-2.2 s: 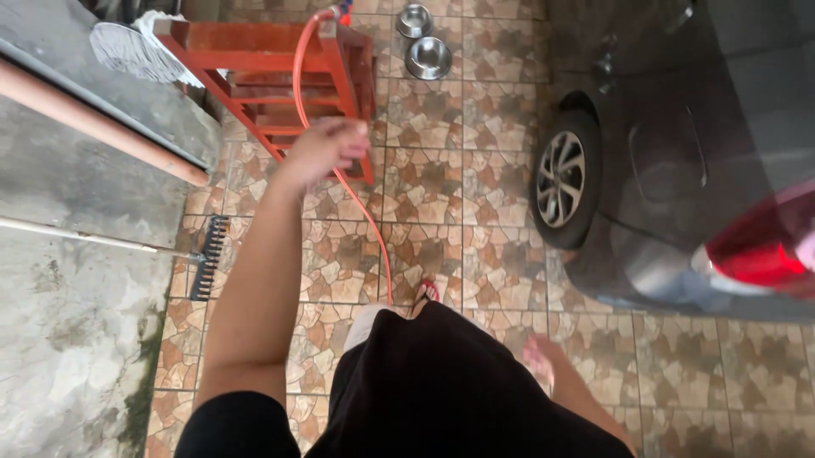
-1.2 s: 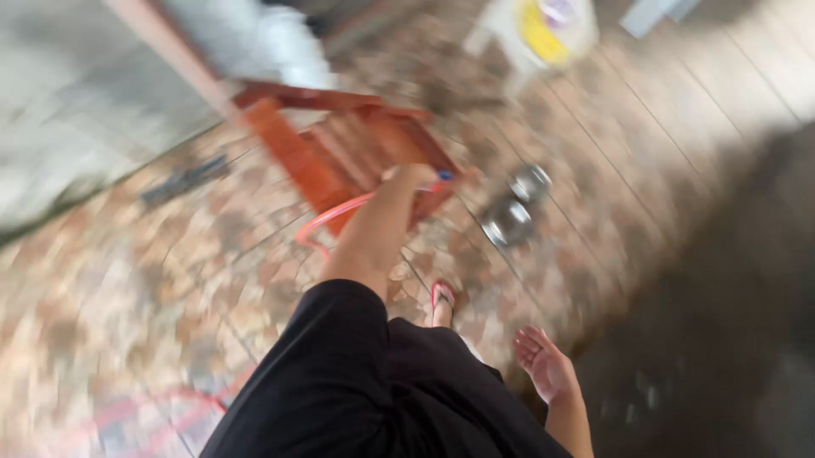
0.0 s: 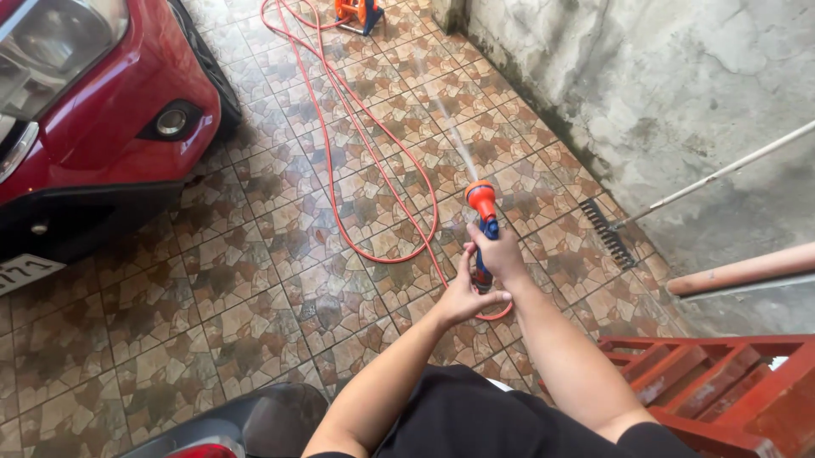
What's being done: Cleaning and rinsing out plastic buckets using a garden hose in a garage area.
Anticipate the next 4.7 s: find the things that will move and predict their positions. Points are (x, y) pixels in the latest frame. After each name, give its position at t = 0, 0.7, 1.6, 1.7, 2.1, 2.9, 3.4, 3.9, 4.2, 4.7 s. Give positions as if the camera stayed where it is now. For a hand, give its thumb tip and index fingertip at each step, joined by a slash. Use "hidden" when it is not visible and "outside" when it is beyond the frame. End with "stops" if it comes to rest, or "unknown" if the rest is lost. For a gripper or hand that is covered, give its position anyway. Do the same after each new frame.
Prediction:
orange and blue spray nozzle on garden hose: (488, 225) (466, 111) (304, 71) (290, 72) (244, 128) (270, 131) (240, 40) outside outside outside
left hand: (509, 297)/(472, 242) (473, 169)/(453, 144) (317, 122)/(315, 125) (302, 124)/(298, 127) (252, 156)/(249, 175) (274, 150)/(268, 168) (252, 69)/(246, 89) (223, 0)/(218, 20) outside outside
right hand: (473, 226)/(475, 238) (448, 119)/(449, 132) (352, 32)/(340, 37) (344, 31)/(334, 30) (345, 127)/(342, 133) (422, 186)/(420, 193) (334, 101)/(332, 116) outside/(272, 12) outside outside

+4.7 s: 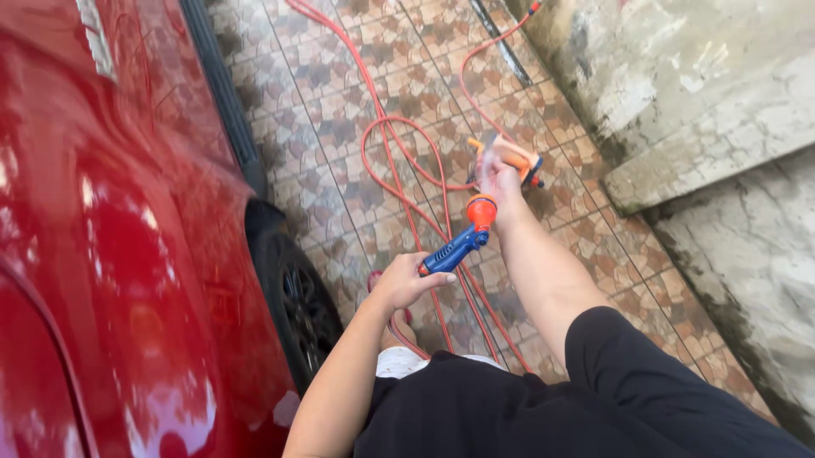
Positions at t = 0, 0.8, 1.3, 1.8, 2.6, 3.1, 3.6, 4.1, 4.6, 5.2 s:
orange and blue spray nozzle on garden hose: (465, 240) outside outside outside outside outside outside outside stops
left hand: (453, 281)/(436, 277) outside outside/(276, 14) outside outside outside outside outside stops
right hand: (496, 155)/(487, 153) outside outside outside outside outside outside outside outside outside

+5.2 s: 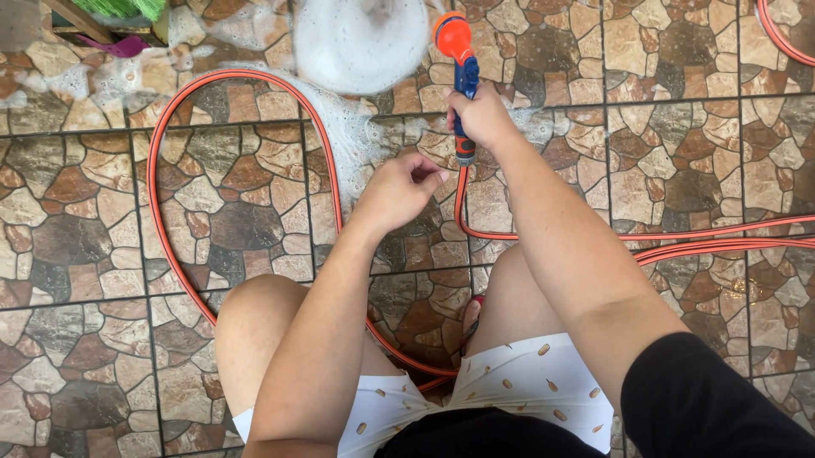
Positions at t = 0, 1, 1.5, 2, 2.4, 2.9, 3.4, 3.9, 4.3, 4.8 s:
orange and blue spray nozzle on garden hose: (465, 76) (452, 62) (481, 50) (489, 37) (489, 40) (491, 43) (463, 58) (468, 57) (481, 45) (477, 45)
right hand: (446, 90)/(452, 111) (432, 77)/(443, 73) (455, 62)/(464, 68) (464, 51)/(471, 57) (465, 49)/(472, 58) (467, 58)/(472, 68) (442, 73)/(448, 90) (447, 72)/(454, 83) (460, 60)/(464, 72) (454, 62)/(462, 73)

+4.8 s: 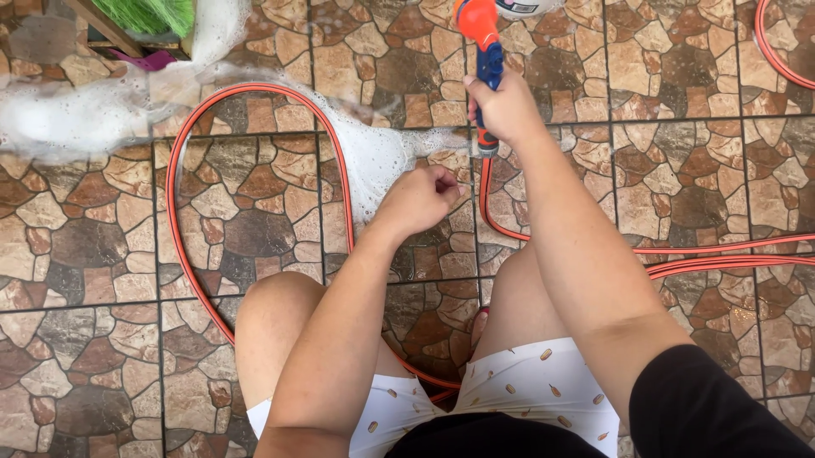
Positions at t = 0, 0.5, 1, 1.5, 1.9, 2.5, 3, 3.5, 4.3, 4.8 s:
orange and blue spray nozzle on garden hose: (489, 62) (497, 56) (517, 55) (502, 66) (517, 65) (512, 63) (518, 60) (519, 56) (505, 69) (490, 77)
right hand: (467, 78)/(474, 89) (475, 70)/(480, 80) (491, 71)/(495, 82) (477, 85)/(482, 95) (492, 87)/(498, 89) (459, 75)/(467, 76) (492, 77)/(494, 92) (492, 72)/(495, 88) (482, 85)/(486, 97) (470, 94)/(474, 103)

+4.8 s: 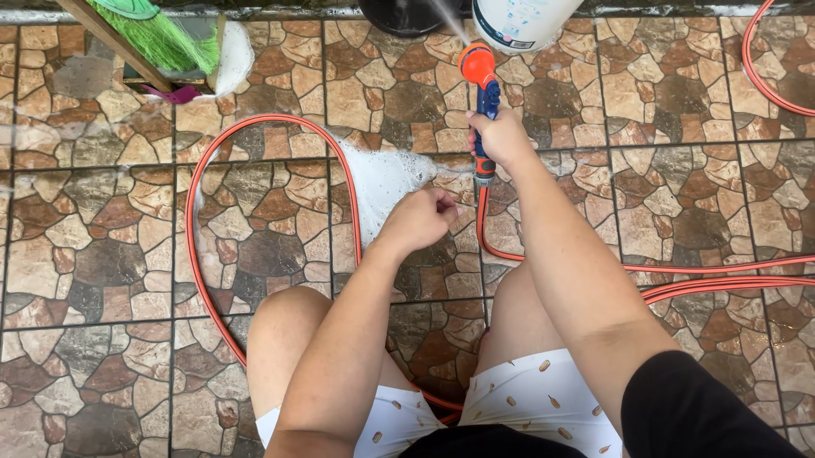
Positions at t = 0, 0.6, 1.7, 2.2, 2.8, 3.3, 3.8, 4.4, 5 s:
orange and blue spray nozzle on garden hose: (486, 98) (460, 108) outside outside outside outside (609, 15) (512, 140) (644, 61)
left hand: (457, 212)/(451, 210) (456, 211)/(448, 210) (461, 204)/(451, 203) (457, 200)/(453, 198) (464, 195)/(454, 197) (462, 195)/(454, 195) (458, 200)/(452, 198) (457, 60)/(453, 65) (649, 105)/(602, 129)
right hand: (468, 114)/(472, 122) (445, 125)/(451, 131) outside unknown

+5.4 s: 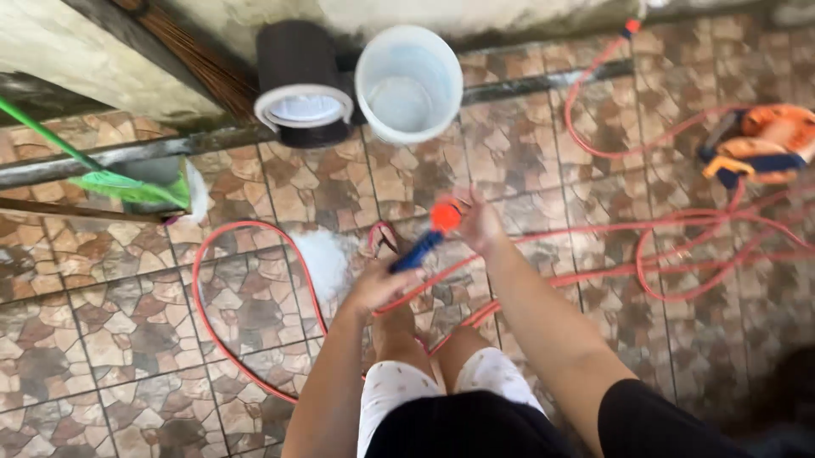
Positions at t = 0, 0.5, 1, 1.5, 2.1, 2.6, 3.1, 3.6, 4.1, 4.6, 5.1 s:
orange and blue spray nozzle on garden hose: (427, 240) (393, 237) (440, 188) (427, 129) (431, 115) (415, 134) (408, 151) (411, 211) (387, 237) (403, 227) (418, 225)
white plastic bucket with blue label: (407, 84) (407, 84) (407, 84) (407, 84) (407, 104) (510, 90) (505, 77) (511, 93) (464, 118) (415, 103) (408, 94)
left hand: (418, 264)/(413, 264) (396, 248)/(376, 275) (440, 205)/(415, 220) (432, 137)/(417, 162) (436, 126)/(422, 152) (423, 144)/(408, 172) (415, 162)/(401, 186) (407, 218)/(402, 247) (400, 248)/(380, 275) (411, 234)/(394, 257) (418, 234)/(405, 249)
right hand: (479, 184)/(454, 191) (444, 218)/(436, 218) (447, 157)/(445, 158) (460, 120)/(464, 125) (453, 116)/(458, 112) (467, 91)/(492, 90) (437, 79)/(464, 76) (459, 100)/(483, 103) (491, 121)/(511, 129) (460, 121)/(460, 125) (454, 116)/(466, 122)

